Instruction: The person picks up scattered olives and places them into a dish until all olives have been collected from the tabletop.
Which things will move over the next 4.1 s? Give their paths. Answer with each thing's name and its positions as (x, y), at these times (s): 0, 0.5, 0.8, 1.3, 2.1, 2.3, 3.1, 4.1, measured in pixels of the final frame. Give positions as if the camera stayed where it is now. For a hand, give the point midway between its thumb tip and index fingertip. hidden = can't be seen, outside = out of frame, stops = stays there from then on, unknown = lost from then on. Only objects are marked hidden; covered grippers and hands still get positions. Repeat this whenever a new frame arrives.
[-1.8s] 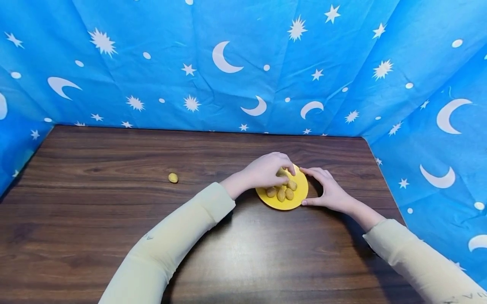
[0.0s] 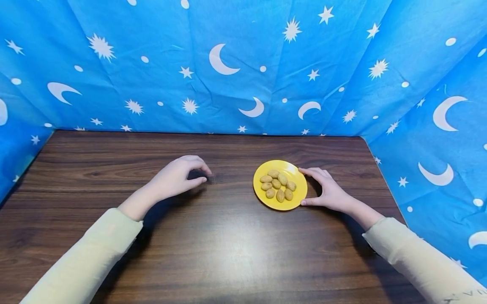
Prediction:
yellow-green olive: (172, 179) (172, 179) (172, 179) (173, 180) (178, 178) (185, 177) (217, 171) (263, 167)
left hand: (199, 175) (180, 172) (173, 174) (168, 180) (172, 177) (179, 175) (210, 172) (256, 168)

